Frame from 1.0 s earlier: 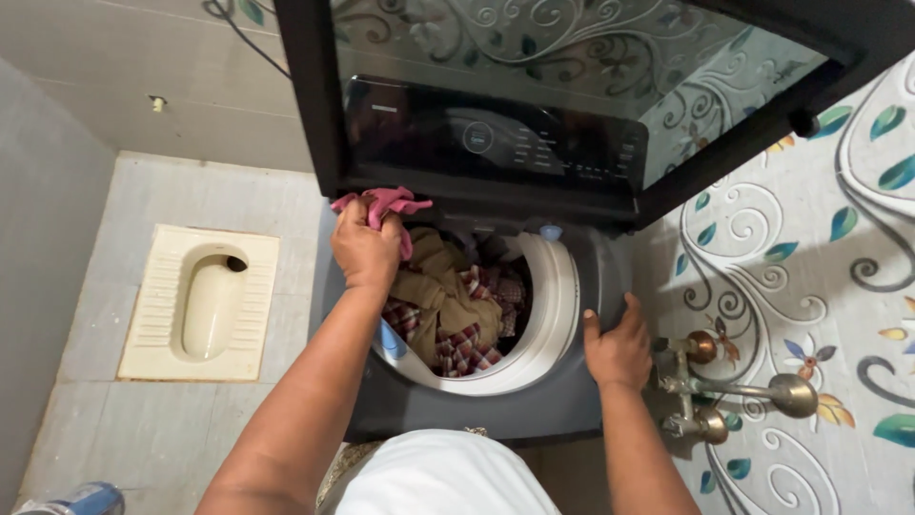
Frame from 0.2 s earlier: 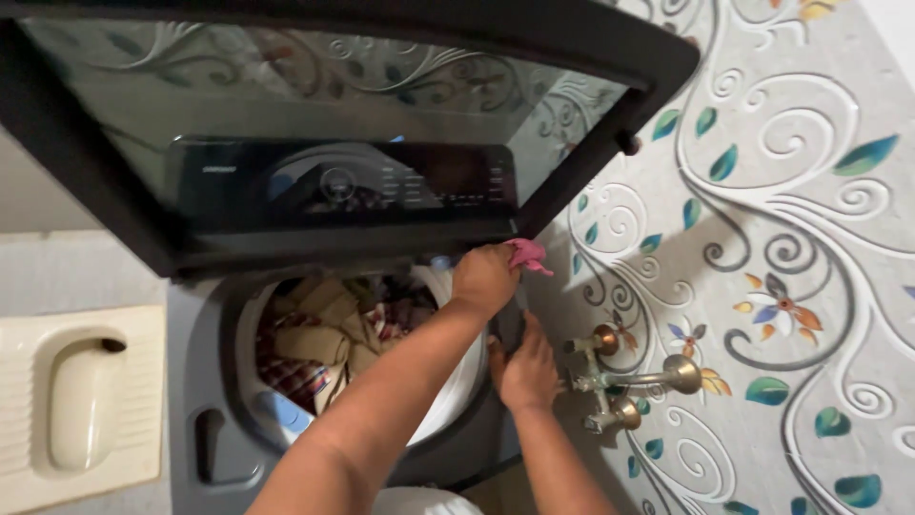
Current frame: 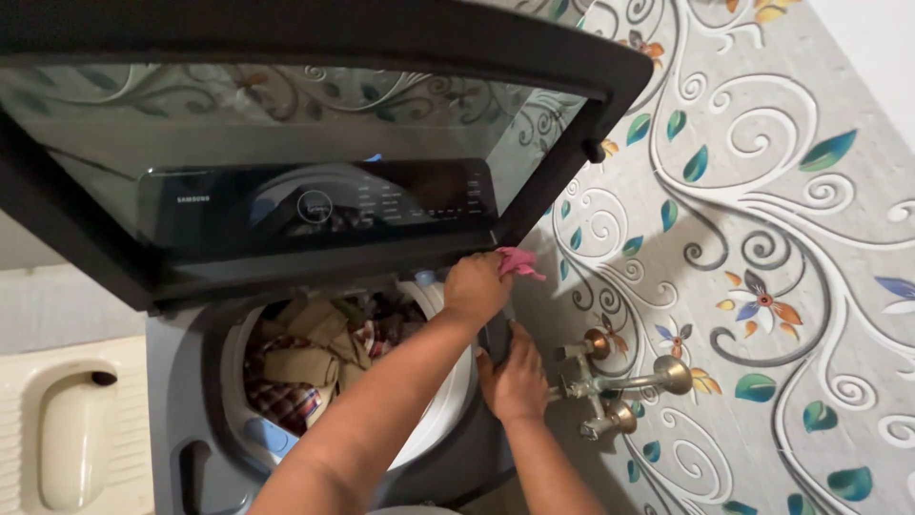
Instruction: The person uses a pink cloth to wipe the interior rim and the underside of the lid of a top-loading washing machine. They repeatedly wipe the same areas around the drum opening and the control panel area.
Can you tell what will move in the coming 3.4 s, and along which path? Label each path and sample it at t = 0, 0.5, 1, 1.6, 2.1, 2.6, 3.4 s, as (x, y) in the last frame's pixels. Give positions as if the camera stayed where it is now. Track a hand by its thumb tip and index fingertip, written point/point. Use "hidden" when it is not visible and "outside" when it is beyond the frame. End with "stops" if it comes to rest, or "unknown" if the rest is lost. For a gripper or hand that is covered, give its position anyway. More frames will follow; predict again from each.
pink cloth: (518, 263) (626, 161) (518, 248) (590, 151) (576, 231) outside (80, 11)
left hand: (513, 273)/(500, 263) (608, 186)/(594, 172) (517, 249)/(510, 237) (552, 203)/(567, 148) (549, 254)/(578, 217) (628, 48)/(626, 23) (30, 10)/outside

